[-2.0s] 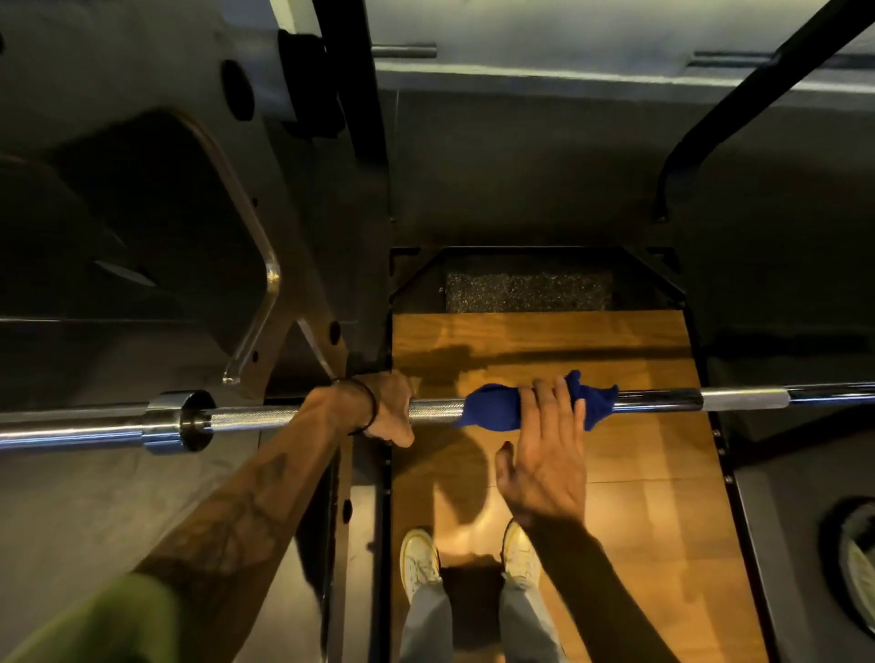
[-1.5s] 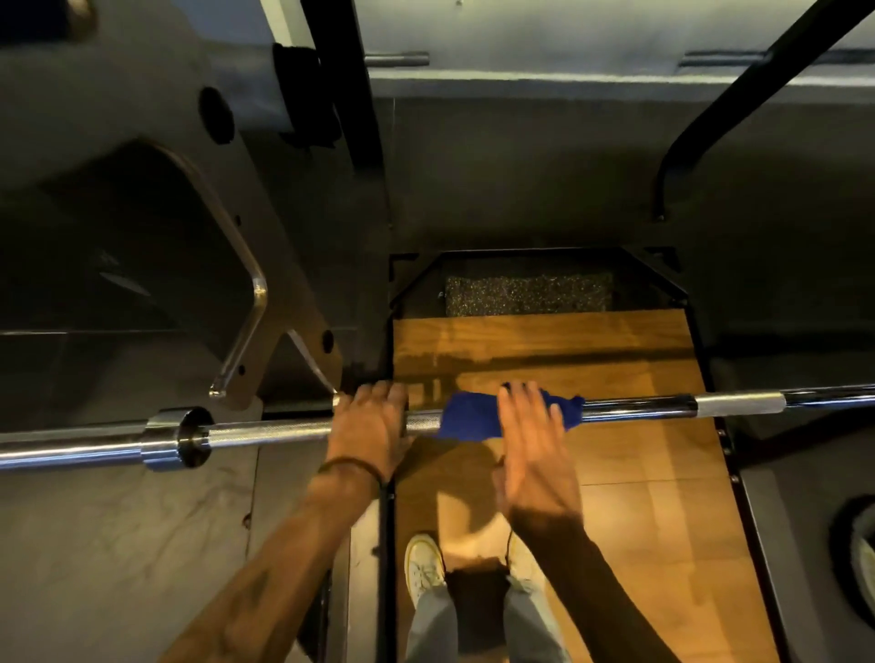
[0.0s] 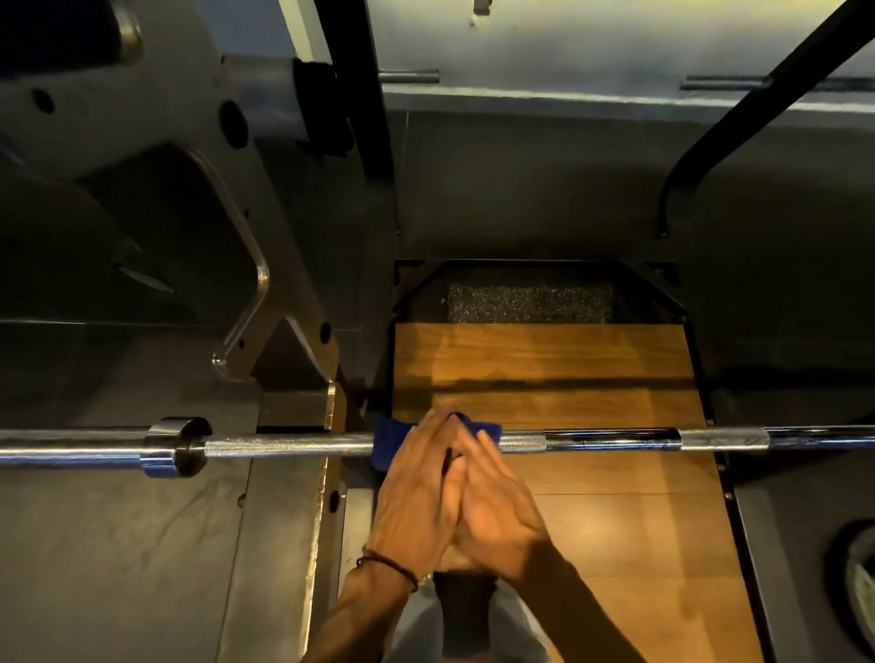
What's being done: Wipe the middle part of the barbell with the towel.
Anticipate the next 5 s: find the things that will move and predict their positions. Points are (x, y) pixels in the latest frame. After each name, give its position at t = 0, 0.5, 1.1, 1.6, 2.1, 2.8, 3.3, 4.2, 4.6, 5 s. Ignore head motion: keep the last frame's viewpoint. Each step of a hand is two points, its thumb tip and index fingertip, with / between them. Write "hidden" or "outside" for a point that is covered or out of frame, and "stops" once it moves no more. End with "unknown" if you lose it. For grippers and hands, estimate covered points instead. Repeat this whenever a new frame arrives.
blue towel: (435, 439) (537, 428) (444, 432) (469, 410) (520, 421) (463, 386) (536, 388) (521, 397) (537, 387) (507, 383)
steel barbell: (629, 439) (633, 426) (615, 434) (617, 426) (623, 416) (618, 396) (625, 387) (627, 388) stops
left hand: (456, 459)/(449, 411) (385, 452)/(371, 411) (350, 451)/(330, 411) (367, 445)/(362, 410) (412, 405)/(394, 396) (407, 364)/(401, 368) (419, 337)/(406, 330) (448, 353)/(430, 318) (438, 346)/(420, 316) (431, 349)/(415, 320)

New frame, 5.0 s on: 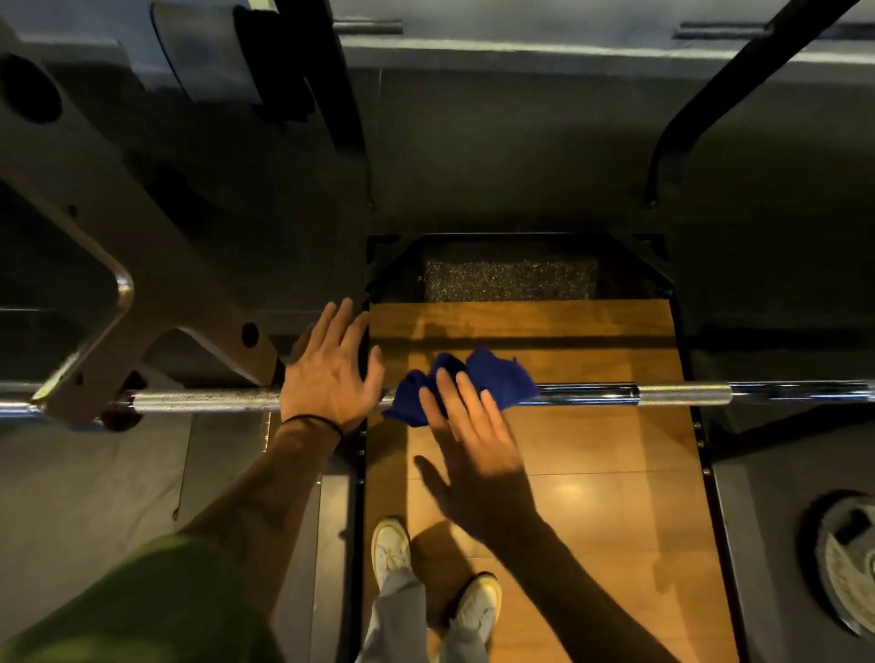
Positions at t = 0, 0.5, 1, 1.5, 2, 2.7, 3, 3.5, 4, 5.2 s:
blue towel: (462, 384) (464, 396) (521, 397) (545, 393) (476, 380) (535, 389) (570, 382) (560, 399) (549, 410) (510, 400)
steel barbell: (596, 395) (601, 392) (610, 395) (623, 393) (596, 394) (608, 394) (654, 393) (646, 393) (618, 399) (615, 392)
left hand: (377, 348)/(362, 314) (375, 346)/(364, 315) (375, 352)/(366, 327) (376, 350)/(365, 321) (375, 347)/(362, 315) (377, 346)/(366, 326) (476, 367)/(453, 377) (471, 357)/(464, 362) (473, 347)/(453, 339) (476, 326)/(446, 294)
right hand: (422, 448)/(436, 390) (448, 442)/(459, 383) (507, 414)/(534, 370) (474, 410)/(519, 374) (444, 443)/(459, 392) (475, 439)/(501, 379) (521, 429)/(559, 373) (557, 426)/(587, 362) (510, 474)/(513, 398) (496, 436)/(503, 388)

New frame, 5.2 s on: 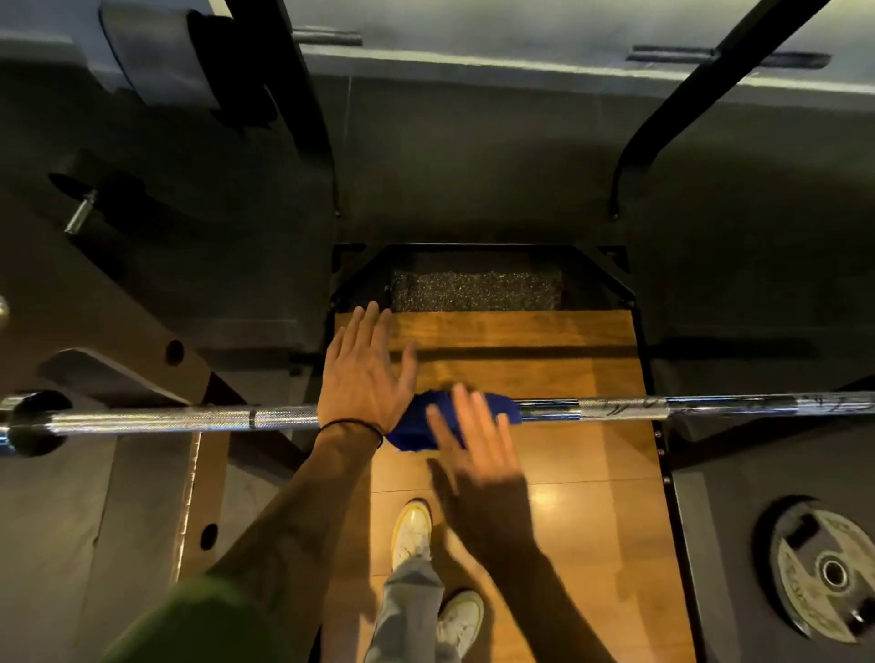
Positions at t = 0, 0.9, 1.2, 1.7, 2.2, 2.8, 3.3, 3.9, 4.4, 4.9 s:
blue towel: (448, 417) (465, 405) (520, 411) (517, 411) (549, 406) (533, 423) (512, 403) (548, 414) (520, 403) (544, 414)
steel barbell: (550, 409) (548, 410) (586, 408) (586, 410) (621, 408) (595, 429) (590, 410) (628, 409) (595, 409) (628, 407)
left hand: (413, 343)/(387, 309) (413, 346)/(390, 315) (418, 353)/(402, 354) (431, 384)/(406, 400) (423, 387)/(408, 389) (465, 392)/(436, 400) (464, 351)/(428, 332) (460, 350)/(430, 331) stops
right hand: (434, 454)/(442, 405) (407, 477)/(435, 419) (460, 451)/(506, 412) (487, 432)/(503, 395) (518, 429)/(554, 389) (455, 466)/(487, 418) (470, 458)/(482, 408) (490, 446)/(527, 403) (497, 455)/(505, 401) (527, 443)/(551, 394)

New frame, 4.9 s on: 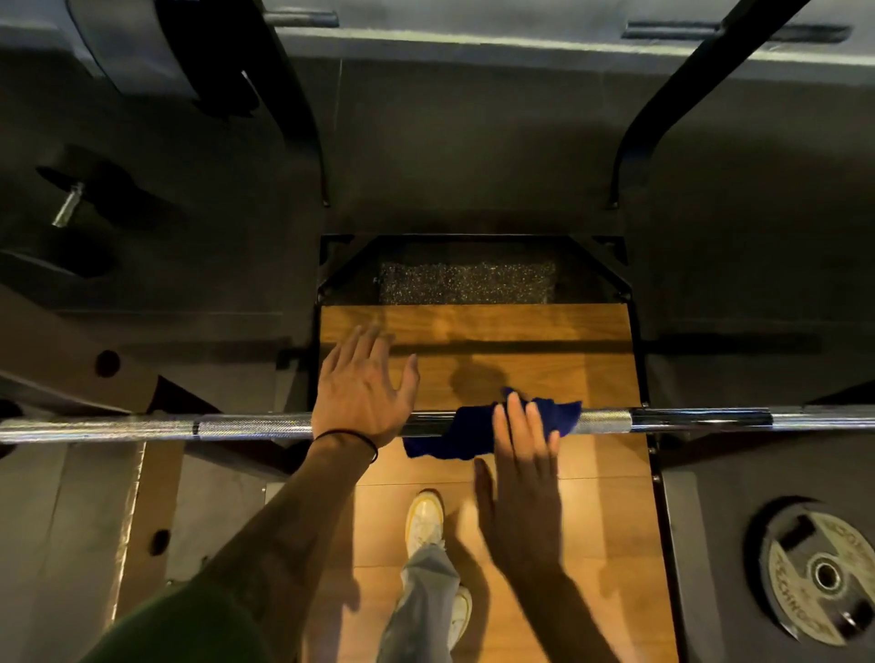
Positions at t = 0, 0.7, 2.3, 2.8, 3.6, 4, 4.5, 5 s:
blue towel: (498, 427) (482, 423) (475, 414) (480, 418) (479, 412) (481, 409) (542, 424) (553, 422)
steel barbell: (585, 421) (572, 434) (570, 421) (571, 422) (570, 422) (573, 425) (625, 423) (619, 423)
left hand: (411, 357)/(391, 340) (418, 410)/(391, 430) (421, 376)/(401, 404) (428, 388)/(414, 394) (433, 390)/(423, 370) (429, 386)/(412, 390) (431, 379)/(416, 400) (440, 359)/(416, 388)
right hand: (478, 456)/(506, 406) (506, 467)/(505, 405) (479, 462)/(481, 402) (458, 482)/(444, 418) (496, 463)/(481, 406) (516, 475)/(493, 416) (548, 463)/(557, 400) (492, 467)/(524, 404)

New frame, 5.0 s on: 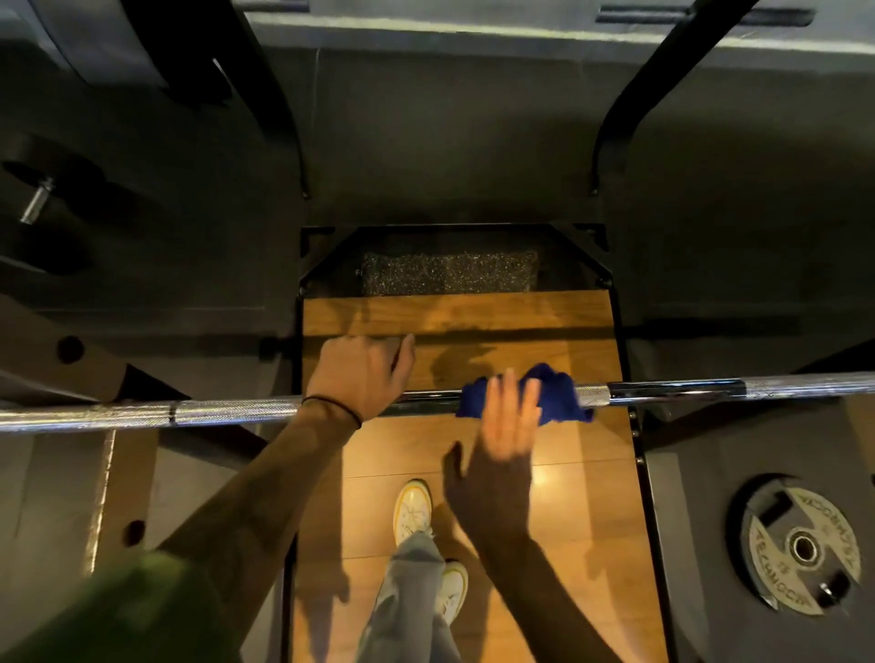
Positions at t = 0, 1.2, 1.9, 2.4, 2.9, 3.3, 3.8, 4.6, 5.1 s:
blue towel: (528, 398) (497, 393) (516, 397) (512, 401) (505, 399) (485, 401) (535, 395) (547, 396) (486, 397)
steel barbell: (591, 395) (563, 397) (592, 395) (584, 397) (575, 399) (569, 397) (619, 395) (624, 396) (570, 396)
left hand: (414, 339)/(391, 369) (407, 338)/(399, 282) (425, 413)/(405, 385) (411, 429)/(396, 425) (432, 362)/(414, 319) (416, 345)/(395, 294) (410, 344)/(392, 295) stops
right hand: (469, 445)/(498, 380) (432, 467)/(449, 391) (477, 444)/(493, 380) (441, 433)/(483, 374) (441, 449)/(464, 383) (472, 448)/(467, 383) (514, 441)/(539, 381) (469, 442)/(513, 379) (482, 448)/(473, 383)

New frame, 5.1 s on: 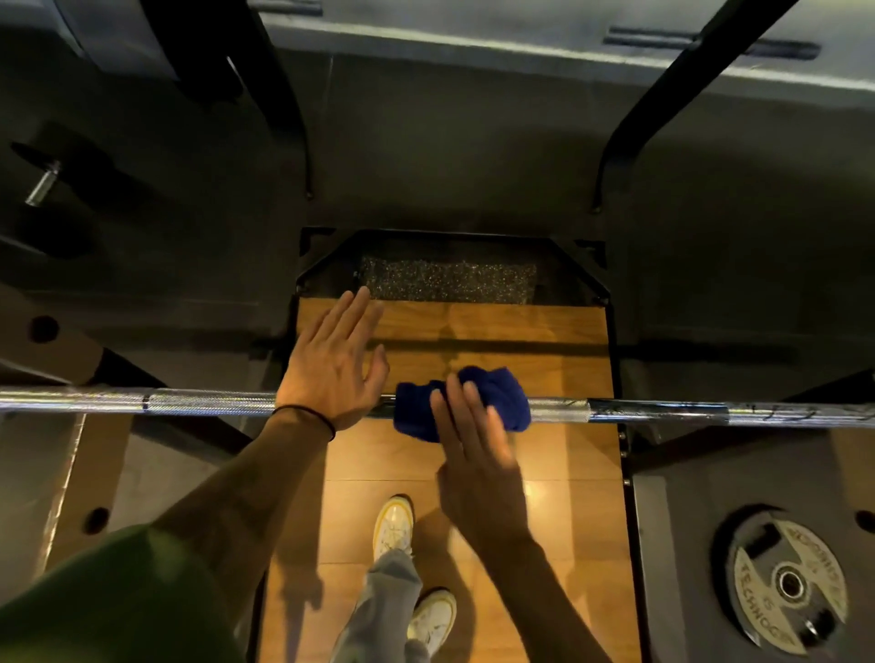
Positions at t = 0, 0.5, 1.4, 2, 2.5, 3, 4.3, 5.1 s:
blue towel: (463, 405) (530, 412) (541, 413) (538, 405) (502, 406) (561, 410) (531, 403) (520, 403)
steel barbell: (547, 409) (614, 409) (637, 411) (615, 411) (601, 411) (640, 410) (621, 409) (609, 409)
left hand: (384, 348)/(377, 302) (410, 383)/(400, 364) (419, 372)/(399, 389) (432, 357)/(418, 321) (430, 354)/(417, 300) (428, 356)/(420, 302) (420, 352)/(409, 350) (447, 391)/(452, 366)
right hand: (456, 456)/(449, 389) (539, 458)/(537, 386) (558, 461)/(557, 394) (478, 471)/(496, 399) (544, 456)/(525, 397) (541, 473)/(564, 396) (481, 398)/(494, 358) (499, 430)/(511, 379)

